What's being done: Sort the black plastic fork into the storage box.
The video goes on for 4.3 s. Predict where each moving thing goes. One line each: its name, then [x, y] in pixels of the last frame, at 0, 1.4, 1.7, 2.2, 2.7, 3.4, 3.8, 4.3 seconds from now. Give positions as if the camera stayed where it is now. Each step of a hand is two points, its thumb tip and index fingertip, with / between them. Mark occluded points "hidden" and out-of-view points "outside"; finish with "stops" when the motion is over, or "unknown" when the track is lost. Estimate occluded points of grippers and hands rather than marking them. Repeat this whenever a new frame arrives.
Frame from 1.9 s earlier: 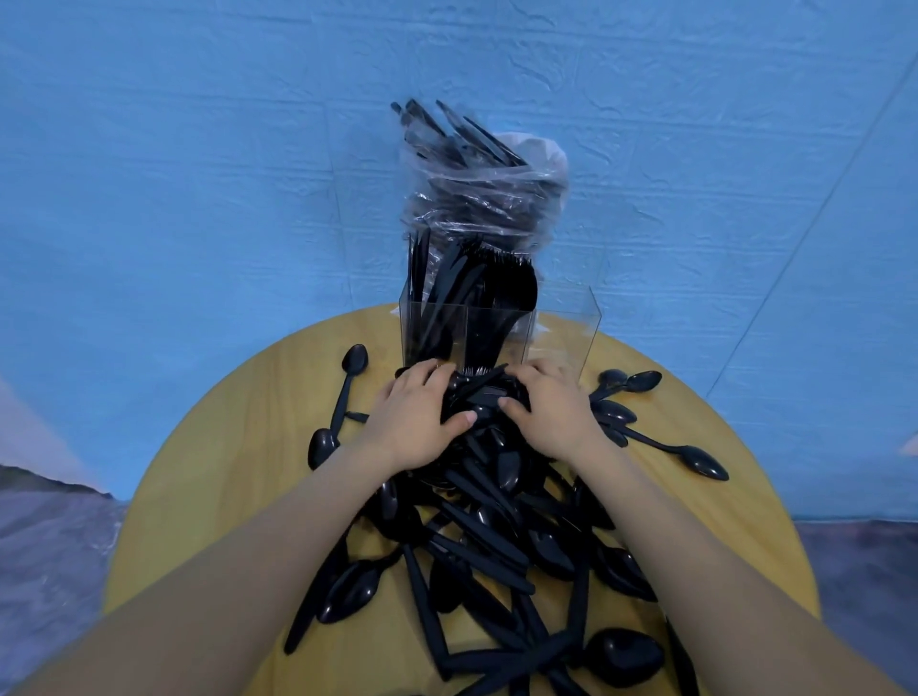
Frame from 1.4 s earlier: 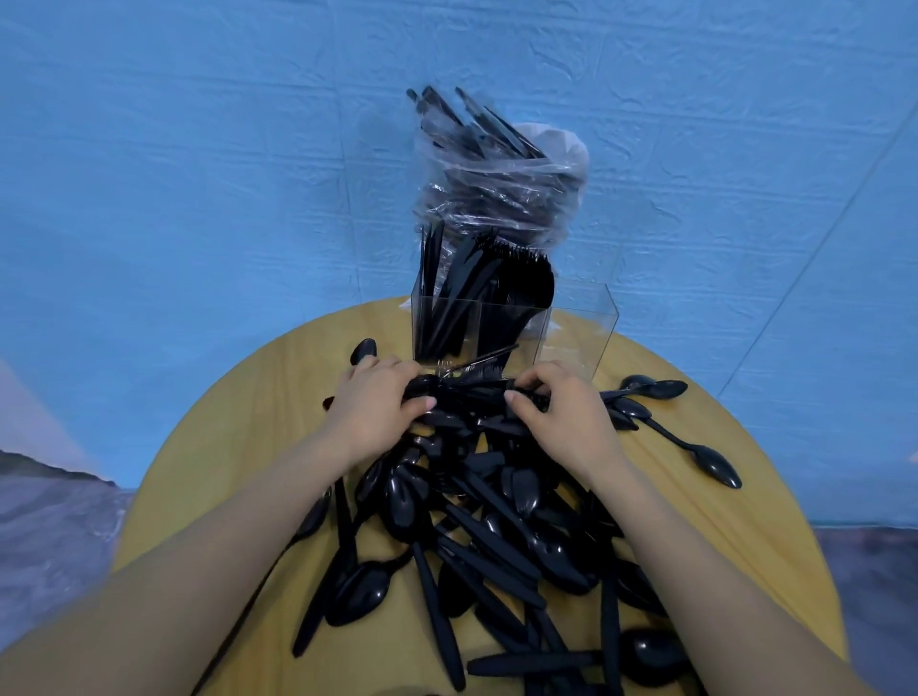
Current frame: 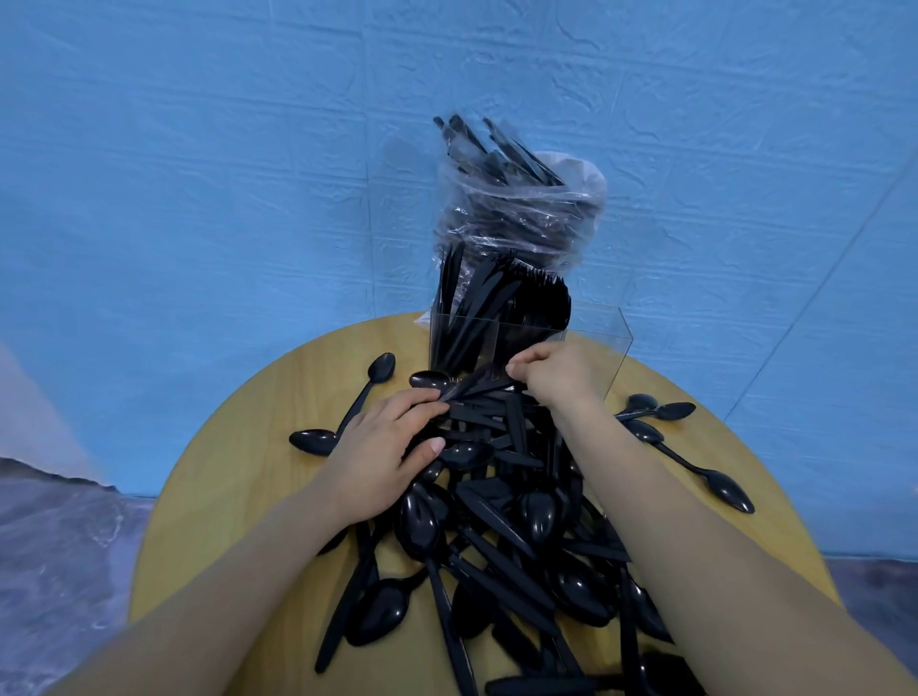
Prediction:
black plastic fork stack: [480, 379] [481, 375] [357, 380] [345, 390] [352, 396] stops
black plastic fork: hidden hidden hidden hidden hidden [468, 439] [467, 432] [466, 386]
left hand: [443, 438]/[449, 402] [470, 388]/[491, 344] [349, 397]/[359, 352] [338, 411]/[341, 367] [343, 412]/[347, 367] stops
right hand: [507, 367]/[503, 367] [532, 326]/[523, 334] [485, 397]/[488, 379] [451, 385]/[443, 382] [430, 404]/[433, 395] [462, 389]/[460, 366] [461, 400]/[450, 393] [469, 331]/[461, 323]

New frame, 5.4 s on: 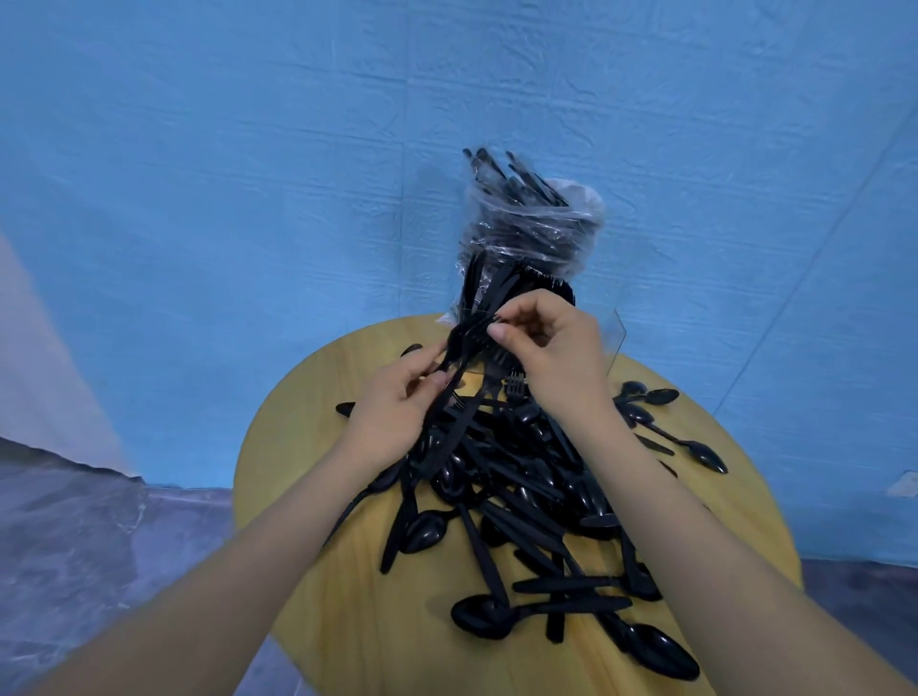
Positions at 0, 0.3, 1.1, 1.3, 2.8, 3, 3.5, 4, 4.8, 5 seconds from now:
black plastic fork stack: [445, 366] [474, 404] [518, 468] [516, 467] [384, 382] stops
black plastic fork: [469, 390] [480, 431] [518, 476] [514, 474] hidden hidden hidden hidden hidden hidden
black plastic fork: hidden hidden hidden hidden hidden [480, 417] [520, 373] [504, 386] [495, 306] [495, 329]
black plastic fork: hidden hidden hidden hidden hidden hidden [499, 405] [498, 396] [511, 339] [518, 361]
left hand: [438, 371]/[459, 330] [466, 411]/[490, 363] [514, 448]/[541, 404] [511, 452]/[544, 406] [376, 390]/[384, 357] stops
right hand: [491, 326]/[497, 320] [510, 354]/[521, 346] [544, 380]/[568, 386] [548, 381]/[565, 388] [486, 393]/[488, 398] [459, 409]/[470, 403] [506, 370]/[505, 372] [481, 395]/[499, 391] [498, 295]/[500, 298] [495, 314]/[503, 313]

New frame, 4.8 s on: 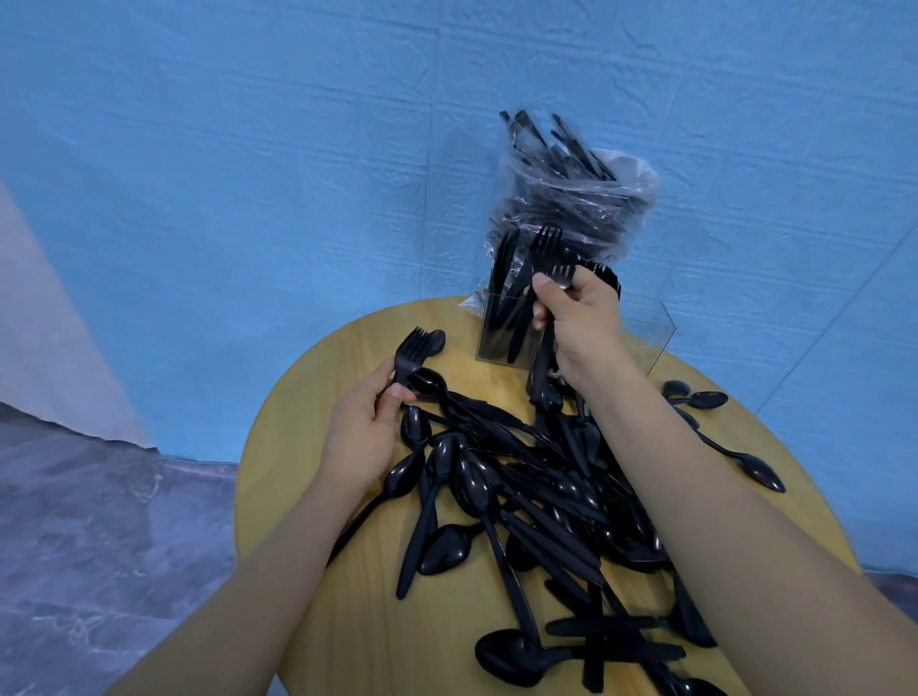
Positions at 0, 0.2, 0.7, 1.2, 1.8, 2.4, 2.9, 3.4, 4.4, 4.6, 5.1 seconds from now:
black plastic fork stack: [402, 373] [400, 373] [429, 360] [533, 412] [561, 414] [596, 438] [590, 470] [570, 426] [488, 381] stops
black plastic fork: [532, 294] [532, 321] [498, 406] [555, 439] hidden hidden hidden hidden hidden hidden hidden
black plastic fork: [549, 333] [557, 358] [546, 427] [610, 473] [660, 496] [623, 482] [603, 491] hidden hidden hidden hidden
left hand: [394, 383]/[400, 348] [393, 381]/[396, 347] [421, 369]/[428, 328] [531, 415]/[546, 362] [559, 427]/[546, 366] [602, 453]/[590, 388] [601, 450]/[616, 395] [565, 444]/[589, 396] [488, 398]/[475, 351] stops
right hand: [536, 281]/[539, 285] [532, 303]/[542, 303] [499, 374]/[507, 370] [560, 405]/[560, 415] [661, 373]/[597, 399] [616, 384]/[581, 405] [601, 391]/[610, 333] [619, 383]/[601, 354] [585, 425]/[580, 401] [606, 413]/[593, 393] [619, 396]/[609, 390]

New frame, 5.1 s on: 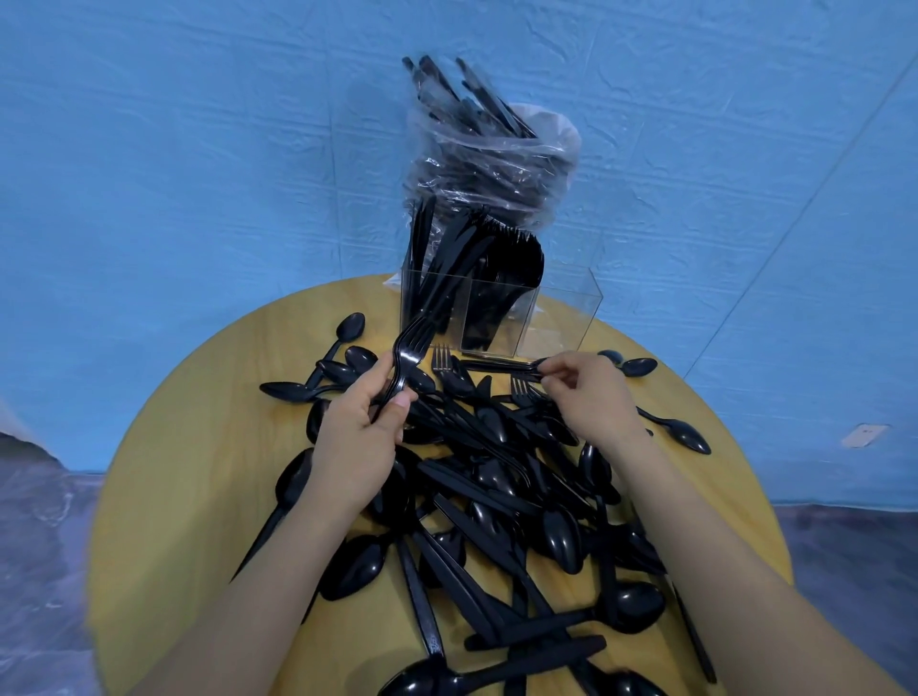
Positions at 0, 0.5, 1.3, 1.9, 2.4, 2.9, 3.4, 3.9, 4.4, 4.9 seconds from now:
black plastic fork stack: [403, 369] [402, 370] [400, 367] [433, 370] [504, 424] [544, 444] [469, 409] [503, 452] [466, 427] [360, 365]
black plastic fork: [542, 412] [531, 402] [487, 291] [457, 395] [515, 441] [549, 461] hidden hidden hidden hidden
black plastic fork: hidden hidden [497, 294] [491, 410] [548, 428] [580, 485] [564, 433] [503, 471] [463, 440] hidden
left hand: [403, 389]/[387, 336] [404, 387]/[386, 336] [400, 388]/[382, 337] [444, 379]/[439, 304] [514, 425]/[519, 337] [550, 420]/[598, 387] [476, 414]/[482, 351] [505, 428]/[510, 361] [469, 420]/[482, 365] [363, 366]/[356, 325]
right hand: [547, 371]/[538, 366] [509, 397]/[517, 388] [528, 235]/[540, 238] [483, 302]/[500, 319] [538, 332]/[542, 321] [583, 352]/[565, 364] [588, 393]/[590, 356] [539, 343]/[548, 347] [497, 330]/[493, 312] [457, 330]/[447, 320]

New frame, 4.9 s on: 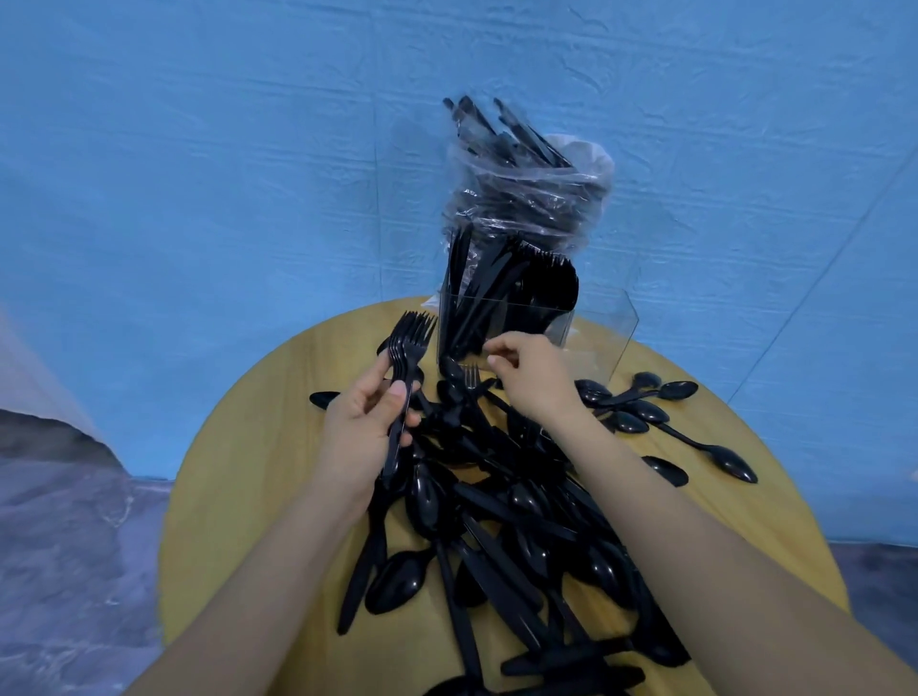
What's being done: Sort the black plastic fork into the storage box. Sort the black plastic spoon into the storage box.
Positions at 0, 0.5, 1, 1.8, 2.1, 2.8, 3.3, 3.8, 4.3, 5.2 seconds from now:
black plastic fork stack: [400, 385] [419, 390] [416, 390] [426, 376] [461, 375] [544, 363] [586, 286] [547, 286] [546, 303] hidden
black plastic fork: [475, 397] [467, 390] [472, 383] [440, 394] [457, 396] hidden hidden hidden hidden hidden
left hand: [403, 386]/[397, 347] [420, 394]/[415, 349] [416, 394]/[411, 348] [430, 383]/[426, 329] [464, 375]/[464, 323] [536, 359]/[562, 325] [507, 311]/[522, 285] [492, 325]/[519, 285] [510, 349]/[517, 304] [595, 402]/[586, 370]
right hand: [492, 352]/[483, 342] [466, 378]/[469, 367] [462, 368]/[468, 369] [479, 327]/[484, 319] [489, 313]/[504, 302] [543, 312]/[555, 321] [605, 239]/[620, 250] [543, 232]/[561, 231] [579, 281]/[573, 269] [696, 451]/[696, 432]

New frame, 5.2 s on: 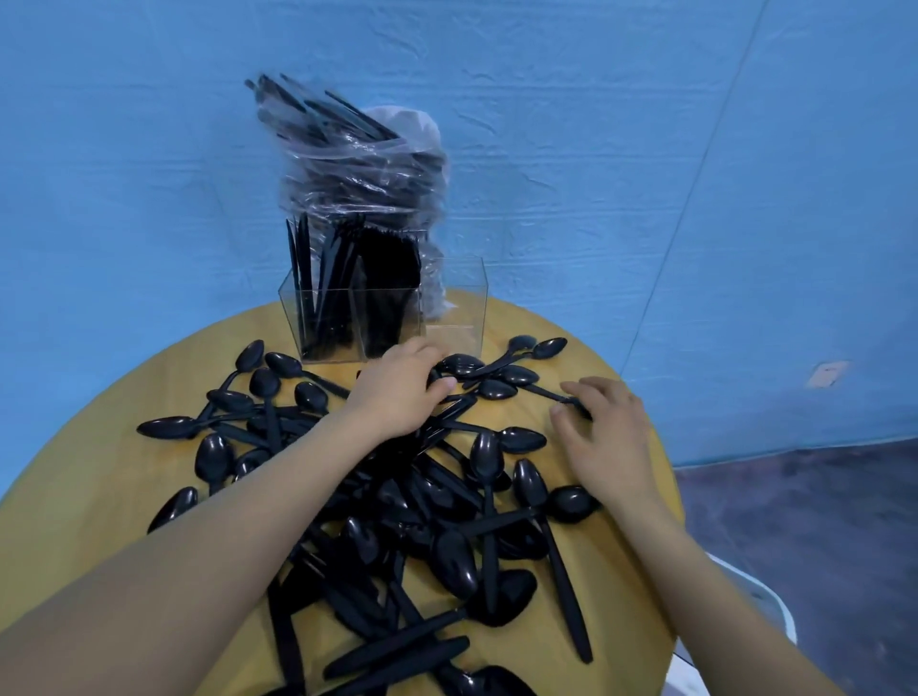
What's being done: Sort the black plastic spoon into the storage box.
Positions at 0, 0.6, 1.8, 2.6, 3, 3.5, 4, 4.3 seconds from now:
black plastic spoon: [559, 400] [545, 411] [539, 424] [535, 456] [535, 456] [535, 456] hidden hidden
black plastic spoon: [332, 688] [332, 688] [332, 688] [332, 688] [341, 670] [283, 643] [321, 577] [382, 620]
black plastic spoon: [452, 674] [452, 674] [452, 674] [452, 674] [452, 662] [467, 618] [455, 592] [435, 548]
left hand: [455, 375]/[449, 344] [419, 388]/[416, 382] [409, 561]/[411, 461] [350, 671]/[357, 556] [329, 665]/[342, 617] [270, 616]/[281, 618] [310, 515]/[309, 504] [367, 507]/[385, 528]
right hand: [555, 405]/[558, 386] [541, 418]/[533, 415] [547, 416]/[536, 423] [448, 516]/[436, 471] outside/[422, 611] [473, 642]/[475, 631] [456, 587]/[477, 574] [398, 540]/[431, 540]

